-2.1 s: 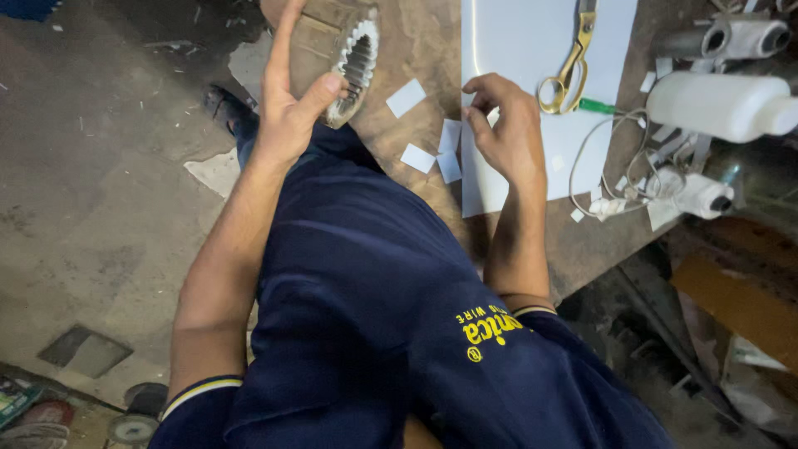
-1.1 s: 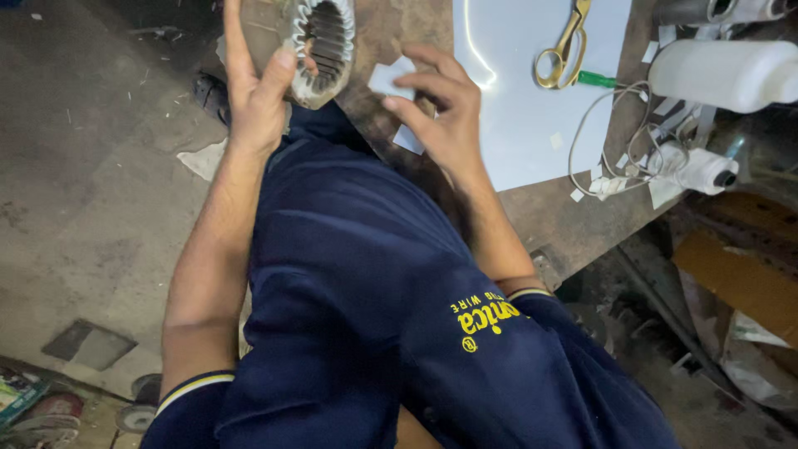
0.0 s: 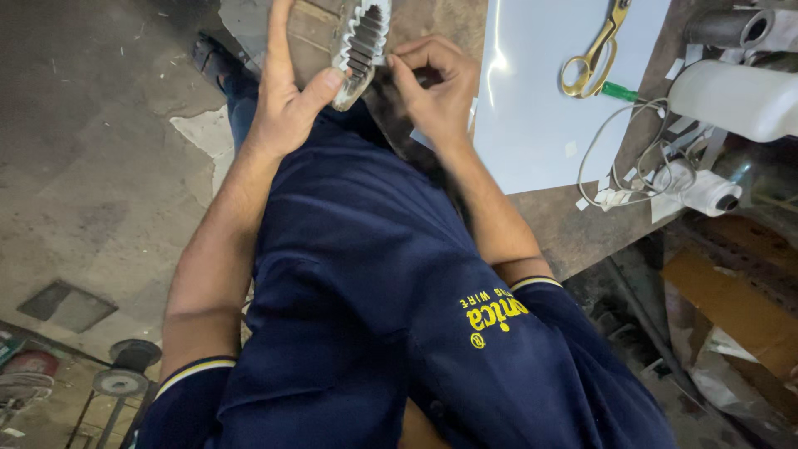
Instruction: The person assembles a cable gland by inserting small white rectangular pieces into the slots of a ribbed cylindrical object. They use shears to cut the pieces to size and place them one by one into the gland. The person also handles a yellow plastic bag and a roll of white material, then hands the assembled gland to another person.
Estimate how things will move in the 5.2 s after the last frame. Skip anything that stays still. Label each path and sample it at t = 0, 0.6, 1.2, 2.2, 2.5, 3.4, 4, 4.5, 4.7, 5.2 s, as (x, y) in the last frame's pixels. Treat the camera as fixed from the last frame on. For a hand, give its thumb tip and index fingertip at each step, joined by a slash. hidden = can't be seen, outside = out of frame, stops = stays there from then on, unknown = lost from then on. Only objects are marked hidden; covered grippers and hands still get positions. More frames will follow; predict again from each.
ribbed cylindrical metal core: (342, 47) (338, 46) (344, 48) (341, 32) (351, 40) (359, 56) (346, 53) (351, 60) (351, 61) (346, 56)
small white rectangular piece: (473, 115) (473, 115) hidden (474, 108) (415, 68) (394, 74) (398, 72) (379, 75) hidden hidden
small white rectangular piece: (453, 72) (453, 72) (453, 72) (453, 72) (453, 72) (453, 72) (453, 72) (453, 72) (453, 72) (435, 66)
left hand: (335, 77)/outside (336, 77)/outside (336, 85)/(285, 1) (333, 50)/outside (346, 74)/outside (353, 98)/outside (337, 93)/(282, 4) (347, 102)/(293, 16) (350, 102)/(296, 16) (334, 81)/(290, 7)
right hand: (392, 59)/(397, 68) (383, 77)/(382, 65) (388, 69)/(401, 49) (471, 112)/(472, 92) (408, 82)/(415, 64) (406, 80)/(411, 83) (406, 82)/(408, 71) (393, 73)/(417, 38) (394, 76)/(411, 41) (394, 112)/(432, 67)

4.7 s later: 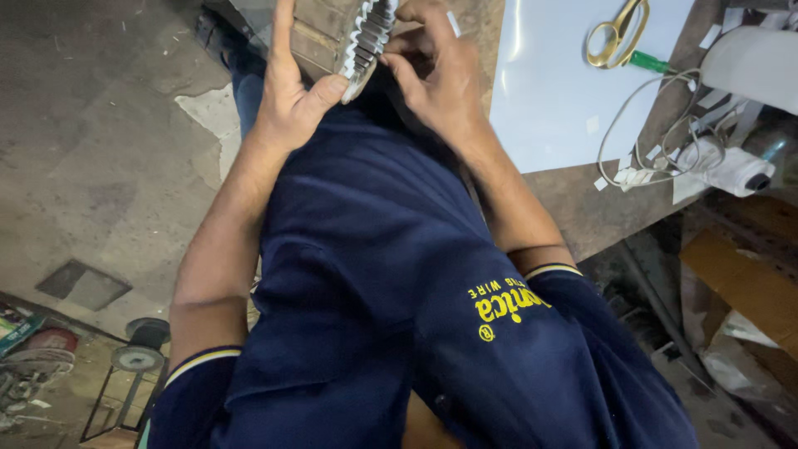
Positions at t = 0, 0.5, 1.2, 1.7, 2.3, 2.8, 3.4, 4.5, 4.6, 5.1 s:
small white rectangular piece: hidden hidden (443, 107) (405, 42) (383, 54) (387, 51) (385, 53) hidden hidden hidden
small white rectangular piece: (453, 24) (431, 41) (486, 21) (486, 21) (486, 21) (486, 21) hidden (467, 13) (477, 10) (413, 94)
left hand: (346, 84)/outside (329, 62)/outside (340, 51)/outside (334, 64)/outside (338, 65)/outside (338, 70)/(287, 1) (342, 70)/(294, 6) (339, 45)/outside (342, 22)/outside unknown
right hand: (393, 55)/(409, 16) (393, 94)/(433, 45) (444, 127)/(455, 106) (405, 80)/(416, 56) (394, 69)/(400, 68) (397, 53)/(407, 62) (392, 66)/(398, 60) (457, 35)/outside (428, 69)/(455, 19) (396, 117)/(389, 106)

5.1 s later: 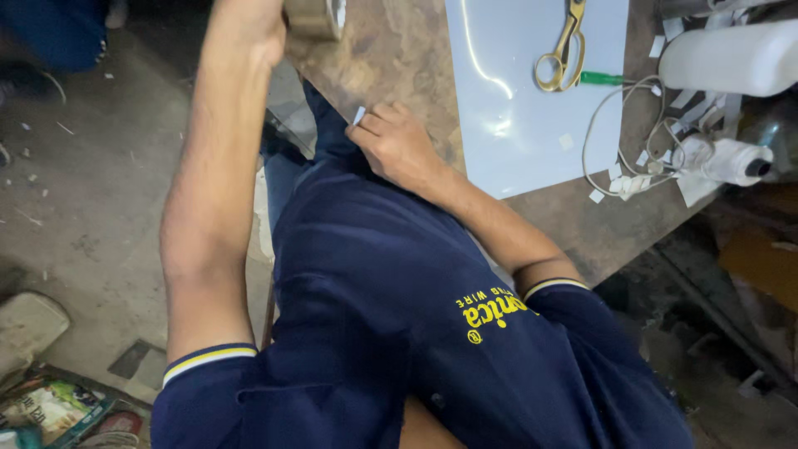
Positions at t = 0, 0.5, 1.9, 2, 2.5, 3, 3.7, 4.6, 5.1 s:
gold-handled shears: (567, 37) (567, 37) (567, 37) (567, 37) (567, 37) (567, 37) outside (372, 99) (367, 101)
small white rectangular piece: (359, 116) (371, 65) (280, 80) (279, 79) (314, 104) (325, 79) (303, 57) outside outside
white plastic strip: hidden hidden (324, 52) (323, 51) (360, 92) (379, 52) (360, 21) outside outside
right hand: (359, 142)/(351, 134) (381, 102)/(373, 84) (416, 61)/(419, 28) (487, 35)/(501, 4) (418, 87)/(417, 53) (380, 64)/(382, 52) (540, 42)/(563, 4) (391, 140)/(387, 140) (388, 151)/(379, 138)

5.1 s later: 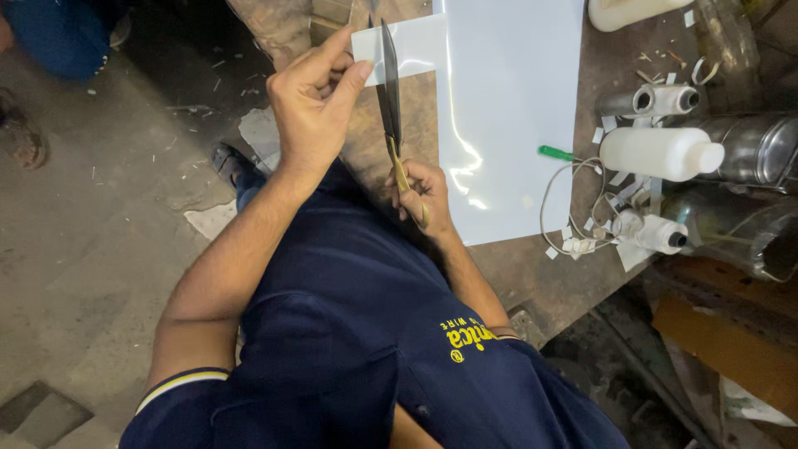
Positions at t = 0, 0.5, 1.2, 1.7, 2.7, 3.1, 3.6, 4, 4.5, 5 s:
gold-handled shears: (394, 150) (396, 158) (487, 117) (497, 129) (504, 125) (503, 131) (400, 137) (396, 141) (413, 145) (503, 119)
small white rectangular piece: (367, 56) (371, 74) (348, 111) (291, 125) (371, 77) (355, 47) (370, 45) (373, 53) (385, 78) (361, 110)
white plastic strip: (409, 47) (406, 63) (377, 65) (326, 115) (395, 65) (383, 38) (400, 37) (403, 45) (418, 55) (418, 55)
left hand: (365, 65)/(352, 27) (370, 82)/(361, 50) (338, 110)/(344, 100) (287, 125)/(289, 116) (365, 87)/(357, 46) (349, 58)/(341, 12) (360, 54)/(353, 8) (366, 62)/(362, 18) (380, 91)/(375, 52) (353, 111)/(357, 92)
right hand: (402, 193)/(390, 187) (383, 192)/(397, 199) (440, 142)/(455, 126) (328, 135)/(323, 115) (484, 164)/(502, 138) (499, 157)/(491, 173) (409, 175)/(399, 181) (391, 179)/(400, 187) (408, 179)/(415, 187) (437, 104)/(441, 86)

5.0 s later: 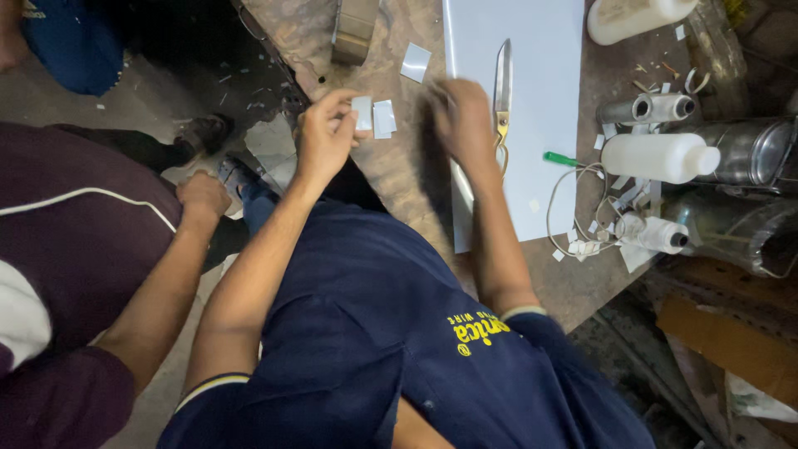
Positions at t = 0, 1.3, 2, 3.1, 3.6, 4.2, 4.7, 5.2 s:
ribbed cylindrical metal core: (354, 32) (354, 32) (354, 32) (354, 32) (354, 32) (354, 32) (354, 32) (366, 49)
gold-handled shears: (501, 122) (501, 122) (500, 119) (395, 149) (453, 149) (490, 117) stops
small white rectangular piece: (362, 114) (379, 108) (350, 68) (365, 76) (378, 115) (347, 131) (372, 139) (372, 139)
white plastic strip: (415, 62) (390, 103) (362, 61) (375, 72) (389, 114) (377, 117) (415, 131) (424, 162)
left hand: (354, 115)/(357, 96) (374, 116)/(367, 84) (351, 78)/(337, 37) (364, 87)/(350, 47) (377, 120)/(374, 88) (344, 135)/(343, 108) (331, 62)/(307, 39) (333, 41)/(318, 5)
right hand: (437, 104)/(441, 87) (456, 105)/(468, 73) (496, 151)/(490, 168) (391, 192)/(401, 196) (435, 165)/(444, 178) (382, 146)/(364, 122) (422, 153)/(415, 127) (422, 158)/(428, 151)

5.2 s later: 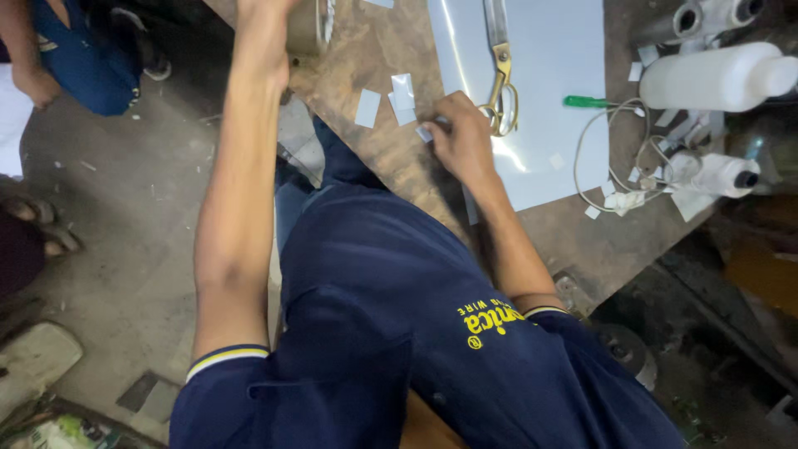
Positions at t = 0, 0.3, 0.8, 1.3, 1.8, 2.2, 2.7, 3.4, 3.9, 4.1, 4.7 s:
ribbed cylindrical metal core: (307, 25) (289, 64) (277, 84) (275, 90) (261, 97) (248, 101) (249, 101) (247, 94) (232, 98) (221, 101) (221, 101)
white plastic strip: (425, 131) (388, 102) (322, 81) (330, 93) (322, 89) (311, 91) hidden hidden hidden hidden hidden
small white rectangular piece: (403, 90) (403, 90) (403, 90) (403, 90) (403, 90) (403, 90) (403, 90) (394, 86) (385, 97) (341, 89) (297, 89)
left hand: outside (289, 76)/(260, 30) (275, 92)/(257, 58) (263, 100)/(249, 72) (271, 102)/(270, 79) (262, 105)/(273, 96) (268, 110)/(270, 96) (242, 94)/(257, 87) (253, 97)/(261, 78) (249, 100)/(261, 80) (267, 106)/(264, 75)
right hand: (426, 122)/(431, 113) (388, 120)/(395, 99) (335, 92)/(337, 88) (343, 95)/(347, 95) (326, 90)/(335, 94) (326, 98)/(324, 90) (326, 93)/(338, 77) (406, 109)/(396, 74) (396, 92)/(387, 81) (356, 90)/(357, 77) (324, 95)/(327, 94)

